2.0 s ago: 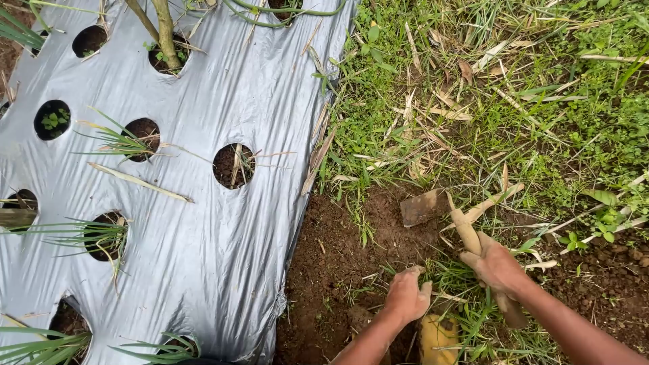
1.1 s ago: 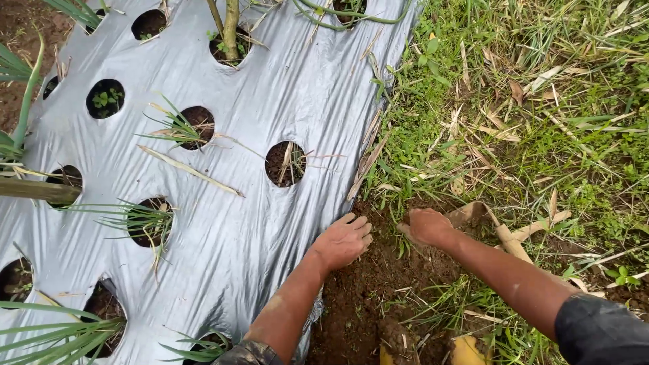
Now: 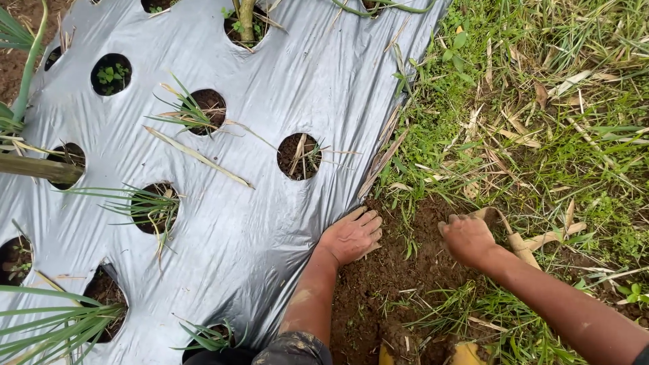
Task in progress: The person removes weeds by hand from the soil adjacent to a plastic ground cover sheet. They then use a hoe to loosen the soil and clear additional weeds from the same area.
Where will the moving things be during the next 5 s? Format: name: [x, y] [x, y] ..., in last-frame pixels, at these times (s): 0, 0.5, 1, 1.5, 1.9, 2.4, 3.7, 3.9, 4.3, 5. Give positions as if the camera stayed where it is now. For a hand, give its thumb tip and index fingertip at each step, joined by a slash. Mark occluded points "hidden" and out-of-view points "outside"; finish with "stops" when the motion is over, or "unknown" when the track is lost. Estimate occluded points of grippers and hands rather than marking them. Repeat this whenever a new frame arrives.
right hand: [440, 228]/[445, 235] [408, 229]/[409, 220] [407, 235]/[412, 240] [410, 235]/[422, 230] [417, 240]/[420, 231] [466, 260]/[458, 248] [411, 210]/[412, 209] [421, 214]/[429, 211] [414, 235]/[423, 239] [425, 211]/[422, 200]

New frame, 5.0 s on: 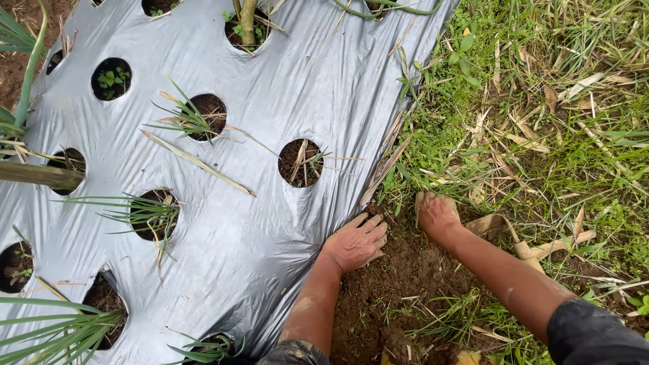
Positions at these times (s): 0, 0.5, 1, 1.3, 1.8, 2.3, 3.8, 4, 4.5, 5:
right hand: [430, 215]/[427, 204] [414, 242]/[426, 252] [433, 218]/[420, 214] [424, 212]/[423, 201] [428, 217]/[431, 202] [422, 214]/[413, 202] [407, 242]/[406, 233] [395, 211]/[407, 211] [400, 221]/[398, 211] [394, 194]/[398, 195]

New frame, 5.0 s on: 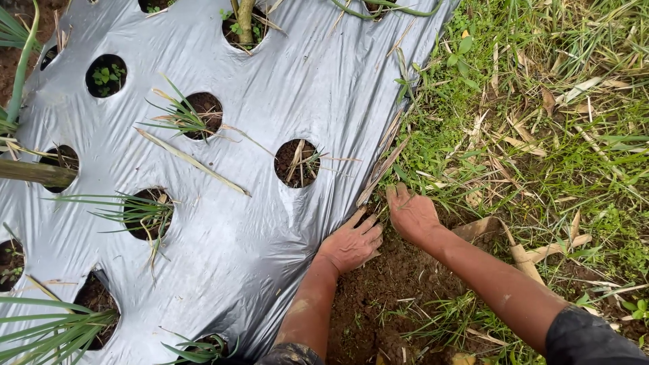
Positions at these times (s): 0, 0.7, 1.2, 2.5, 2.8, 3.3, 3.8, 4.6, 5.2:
handful of green weeds and dry leaf: hidden hidden hidden [407, 176] [420, 236] [395, 213] [394, 224] [399, 176] [402, 171]
right hand: [391, 196]/[394, 197] [398, 209]/[396, 200] [401, 216]/[400, 202] [403, 198]/[403, 187] [423, 249]/[428, 238] [402, 226]/[404, 211] [403, 232]/[402, 224] [399, 201]/[403, 185] [401, 171]/[406, 177]

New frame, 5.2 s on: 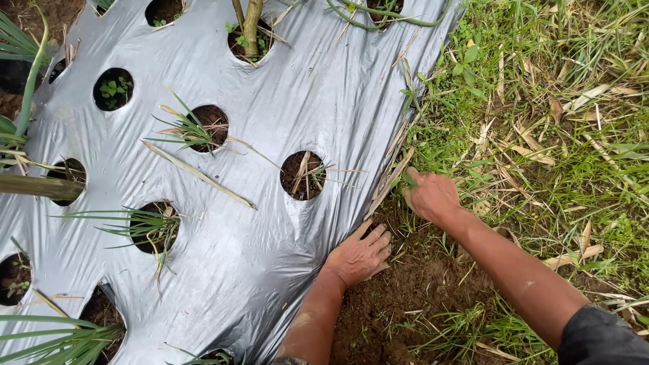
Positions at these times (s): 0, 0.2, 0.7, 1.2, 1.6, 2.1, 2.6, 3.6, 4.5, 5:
handful of green weeds and dry leaf: [408, 178] [409, 195] [393, 184] [401, 166] [397, 146] [399, 153] [413, 205] [411, 171] [407, 243] [413, 236]
right hand: [407, 178]/[411, 185] [406, 220]/[410, 206] [413, 186]/[412, 185] [418, 180]/[415, 163] [411, 150]/[410, 131] [418, 158]/[414, 148] [428, 210]/[425, 187] [413, 182]/[427, 172] [431, 237]/[422, 231] [430, 236]/[420, 209]

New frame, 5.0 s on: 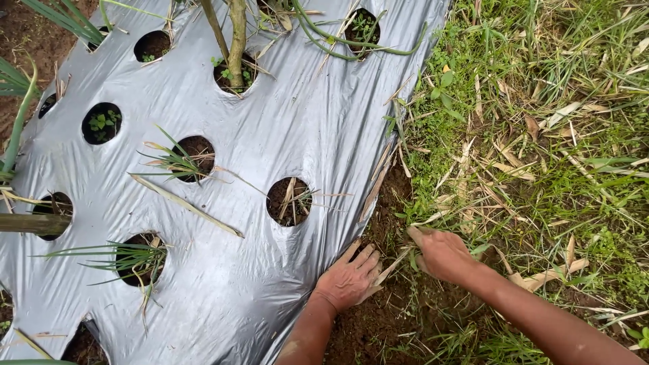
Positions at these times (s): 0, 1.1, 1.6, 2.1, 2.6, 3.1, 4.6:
handful of green weeds and dry leaf: [404, 257] [387, 216] [390, 251] [400, 226] [397, 256] [402, 248] [401, 227]
long dry brown bamboo leaf: [372, 195] [372, 195] [379, 209] [393, 211] stops
right hand: [421, 255]/[410, 229] [395, 231]/[396, 211] [403, 247]/[402, 239] [417, 220]/[403, 207] [414, 251]/[400, 239] [426, 232]/[409, 217] [427, 233]/[415, 225]

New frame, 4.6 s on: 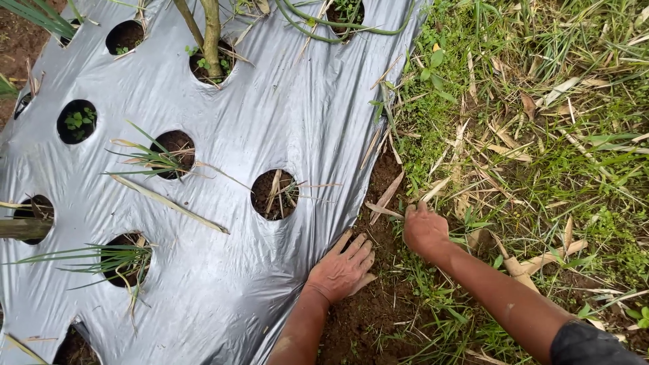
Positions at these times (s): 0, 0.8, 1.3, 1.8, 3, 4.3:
handful of green weeds and dry leaf: [396, 214] [391, 263] [390, 218] [403, 221] [392, 207] [397, 204]
right hand: [421, 219]/[410, 212] [404, 254]/[406, 264] [412, 227]/[400, 205] [422, 219]/[412, 206] [414, 210]/[402, 190] [413, 192]/[409, 182]

